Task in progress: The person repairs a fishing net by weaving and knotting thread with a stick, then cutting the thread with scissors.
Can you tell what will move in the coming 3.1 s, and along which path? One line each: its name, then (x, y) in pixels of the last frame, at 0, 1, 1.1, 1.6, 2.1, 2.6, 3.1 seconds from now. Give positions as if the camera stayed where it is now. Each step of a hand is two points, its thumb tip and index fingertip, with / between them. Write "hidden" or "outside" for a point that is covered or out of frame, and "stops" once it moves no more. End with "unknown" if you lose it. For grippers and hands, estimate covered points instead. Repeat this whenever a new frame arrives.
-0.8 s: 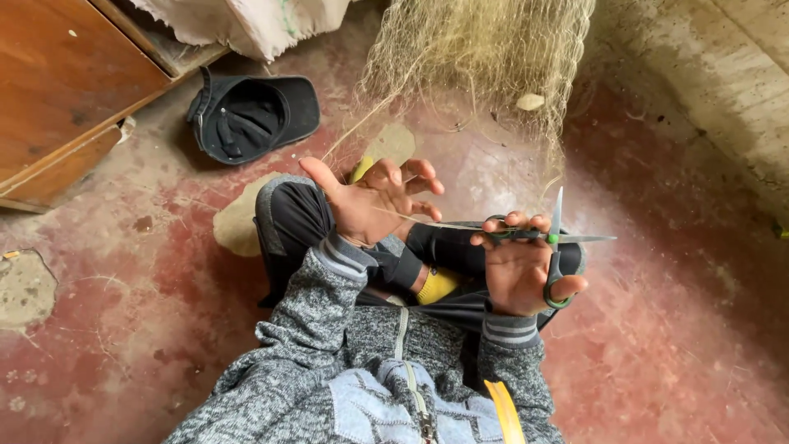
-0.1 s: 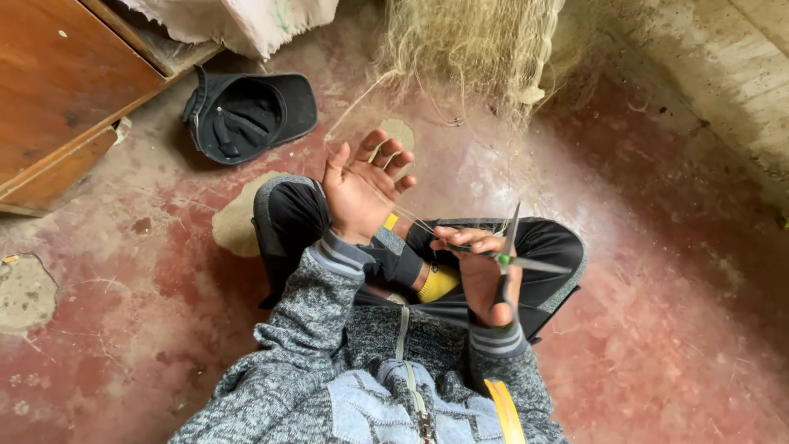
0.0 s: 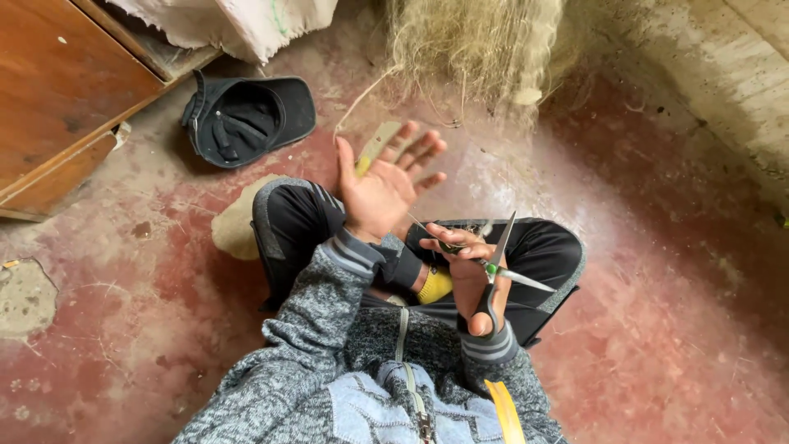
scissors with black and green handles: (492, 269) (483, 235) (495, 225) (498, 200) (427, 246) (526, 236) (556, 242)
pale yellowish fishing net: (475, 49) (459, 46) (460, 46) (451, 44) (470, 42) (475, 17) (485, 9)
thin pale thread: (392, 200) (317, 203) (320, 203) (314, 202) (328, 206) (391, 174) (404, 173)
left hand: (338, 140)/(411, 120) (294, 129)/(365, 138) (296, 130)/(372, 138) (288, 131)/(365, 141) (295, 132)/(375, 136) (395, 159)/(332, 58) (296, 87)/(364, 77)
right hand: (482, 337)/(465, 256) (472, 286)/(456, 214) (472, 279)/(469, 201) (477, 267)/(464, 181) (392, 300)/(400, 225) (507, 288)/(492, 228) (538, 282)/(524, 233)

